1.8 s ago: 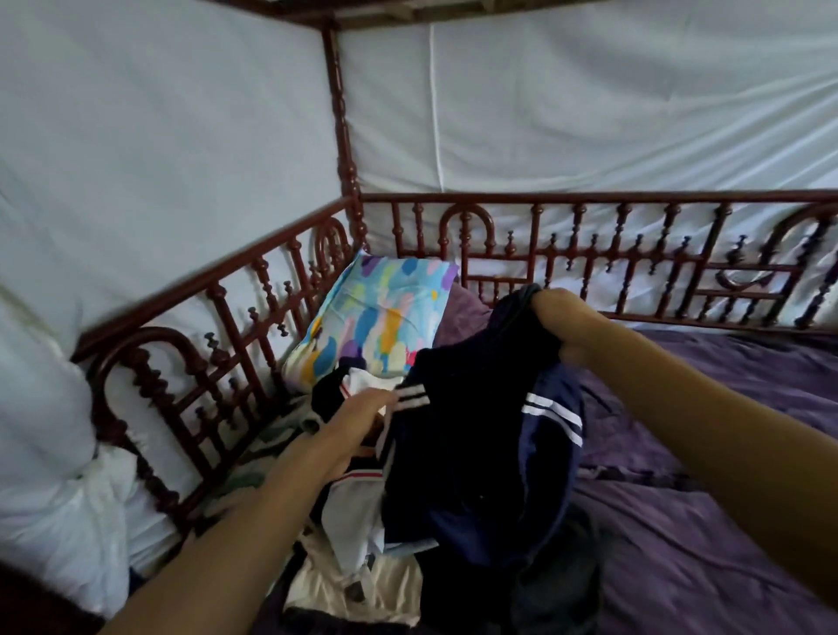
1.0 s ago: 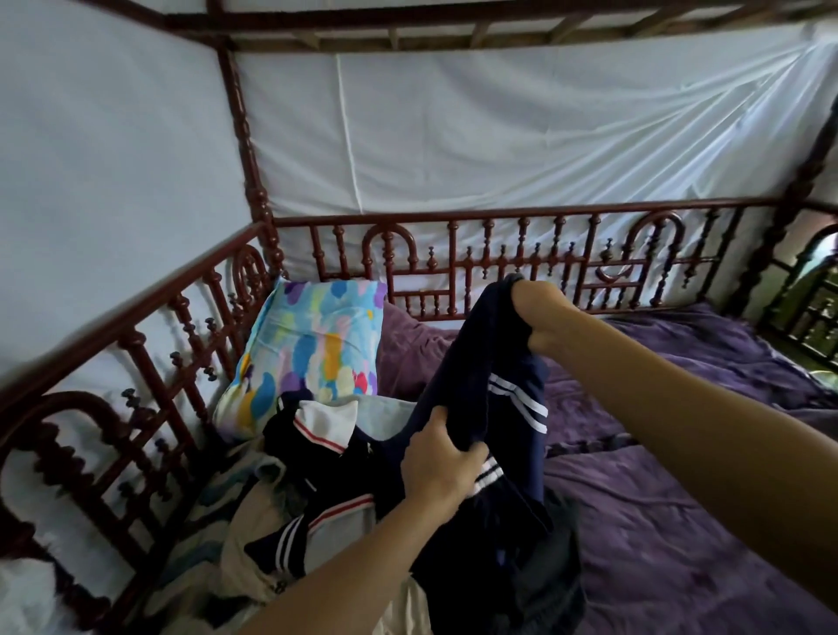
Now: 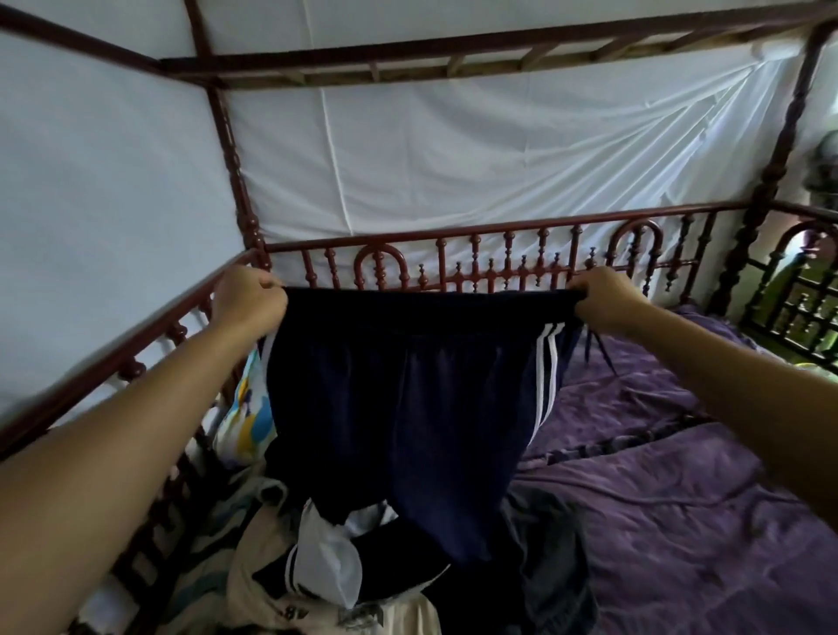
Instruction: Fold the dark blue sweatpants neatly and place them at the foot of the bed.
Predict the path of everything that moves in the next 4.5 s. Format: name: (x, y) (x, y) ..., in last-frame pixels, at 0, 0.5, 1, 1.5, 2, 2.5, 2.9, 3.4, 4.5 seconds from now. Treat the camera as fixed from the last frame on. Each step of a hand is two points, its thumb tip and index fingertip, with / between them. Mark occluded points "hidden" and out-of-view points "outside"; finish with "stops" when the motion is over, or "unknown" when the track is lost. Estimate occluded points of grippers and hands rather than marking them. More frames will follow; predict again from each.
dark blue sweatpants with white stripes: (412, 406) (399, 331) (532, 425) (718, 470) (827, 493) (823, 567) (779, 566) (779, 566) (715, 522)
left hand: (272, 298)/(288, 294) (252, 159)/(254, 161) (496, 253)/(506, 247) (713, 303)/(716, 299) outside outside (782, 464)/(766, 458) (623, 519)/(605, 517) (528, 467)/(515, 463)
right hand: (584, 311)/(575, 314) (605, 155)/(574, 151) (704, 340)/(727, 342) outside outside outside outside (755, 496)/(736, 484) (648, 466)/(646, 453)

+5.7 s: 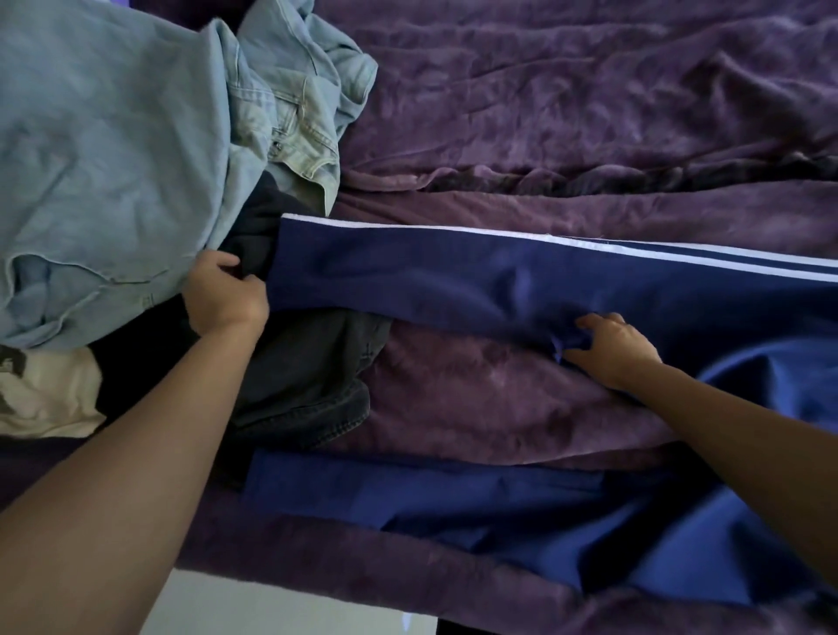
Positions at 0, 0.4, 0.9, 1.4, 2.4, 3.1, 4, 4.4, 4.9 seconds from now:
dark blue sweatpants with white stripes: (642, 334) (707, 409) (707, 409) (696, 404) (583, 354) (643, 429) (684, 404) (747, 446) (704, 357)
left hand: (249, 276)/(240, 263) (498, 488)/(490, 477) (485, 495)/(464, 465) (328, 457)/(306, 439) (233, 347)/(215, 337) (208, 420)/(193, 399) (637, 536)/(638, 511) (646, 598)/(677, 613) (659, 282)/(659, 277)
right hand: (563, 352)/(576, 322) (599, 457)/(601, 453) (659, 605)/(653, 528) (658, 557)/(666, 484) (563, 416)/(570, 398) (463, 548)/(470, 533) outside outside outside

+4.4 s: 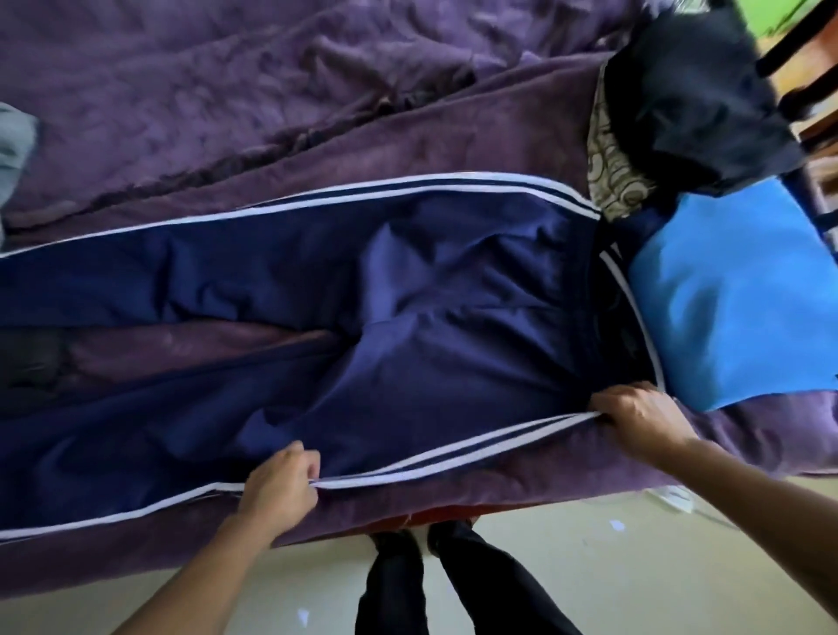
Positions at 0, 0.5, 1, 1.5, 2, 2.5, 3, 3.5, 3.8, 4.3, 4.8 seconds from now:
dark blue sweatpants with white stripes: (354, 334) (325, 276) (351, 267) (297, 268) (225, 267) (121, 285) (178, 277) (233, 259) (317, 252) (334, 260) (360, 258)
left hand: (302, 482)/(309, 483) (233, 228)/(240, 224) (273, 231)/(267, 222) (160, 399)/(140, 376) (5, 483)/(16, 464) outside outside (151, 252)/(154, 244) (171, 289)/(169, 265) (271, 303)/(285, 282) (387, 321)/(405, 286)
right hand: (608, 435)/(602, 420) (555, 194)/(565, 170) (546, 203)/(548, 185) (401, 287)/(392, 267) (163, 310)/(184, 314) (53, 238)/(62, 238) (117, 325)/(141, 282) (238, 309)/(265, 285) (280, 290)/(285, 264) (373, 256)/(376, 242) (532, 232)/(564, 244)

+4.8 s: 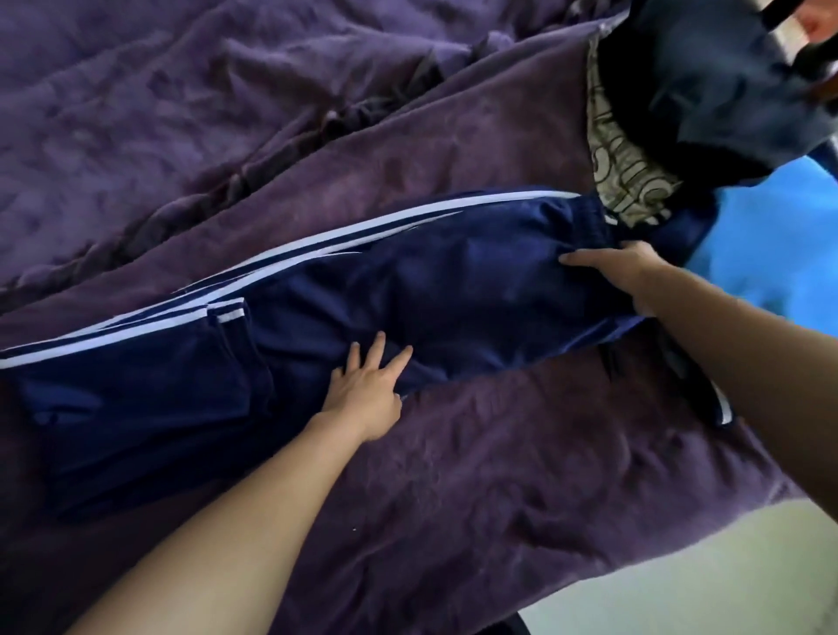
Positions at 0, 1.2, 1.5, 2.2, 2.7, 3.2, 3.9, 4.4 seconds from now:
dark blue sweatpants with white stripes: (347, 321) (225, 368) (253, 357) (155, 388) (57, 432) (86, 436) (126, 540) outside
left hand: (397, 390)/(407, 342) (246, 372)/(234, 345) (272, 373)/(281, 336) (172, 427)/(168, 392) outside (57, 410)/outside (75, 474)/(73, 436) outside/(448, 558)
right hand: (552, 258)/(583, 260) (363, 338)/(350, 296) (366, 337)/(359, 308) (185, 343)/(234, 298) (113, 406)/(111, 377) (142, 419)/(165, 355) (222, 480)/(235, 405) outside/(686, 544)

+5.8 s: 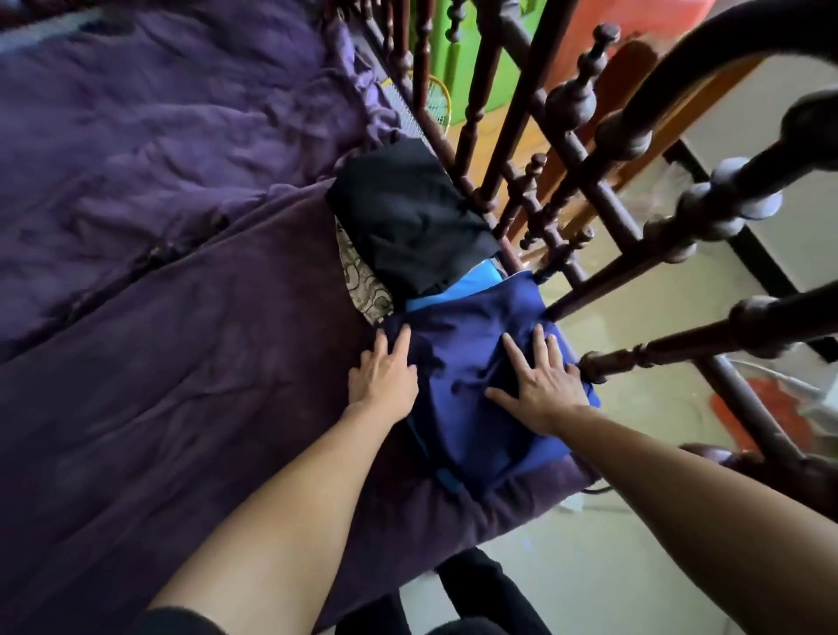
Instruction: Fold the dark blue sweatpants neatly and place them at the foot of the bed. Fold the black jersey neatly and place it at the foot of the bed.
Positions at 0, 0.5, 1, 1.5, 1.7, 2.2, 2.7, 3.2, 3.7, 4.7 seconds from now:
dark blue sweatpants with white stripes: (484, 380) (501, 373) stops
left hand: (413, 366)/(402, 326) (242, 598)/(239, 585) outside unknown
right hand: (486, 388)/(508, 332) (362, 475)/(363, 453) outside outside outside outside outside outside outside outside

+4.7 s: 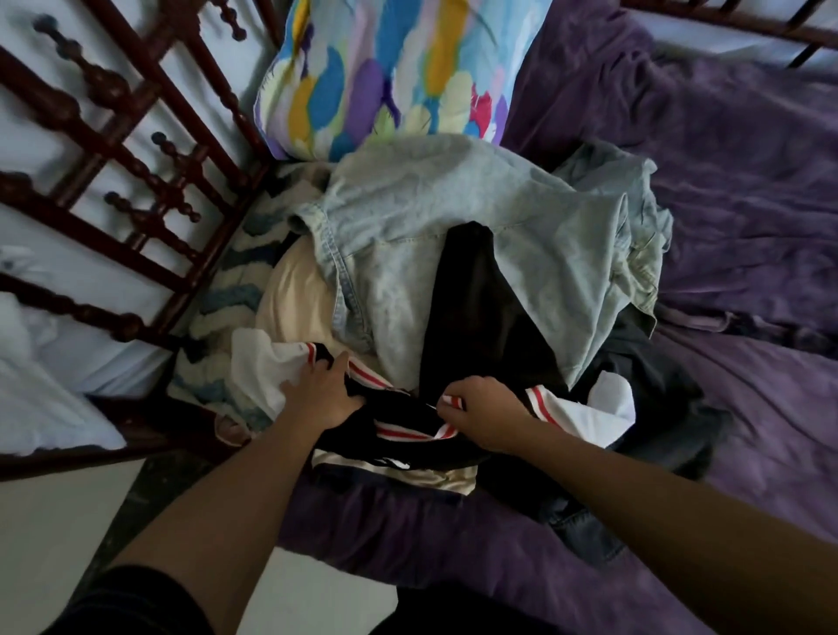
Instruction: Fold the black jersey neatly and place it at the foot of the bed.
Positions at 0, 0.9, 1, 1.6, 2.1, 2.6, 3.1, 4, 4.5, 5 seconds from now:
black number 23 jersey with white sleeves: (426, 412) (669, 529) (709, 573) hidden hidden hidden outside outside outside outside
left hand: (364, 396)/(345, 351) (588, 412)/(605, 371) (609, 423)/(639, 350) outside outside unknown
right hand: (438, 407)/(444, 407) outside unknown

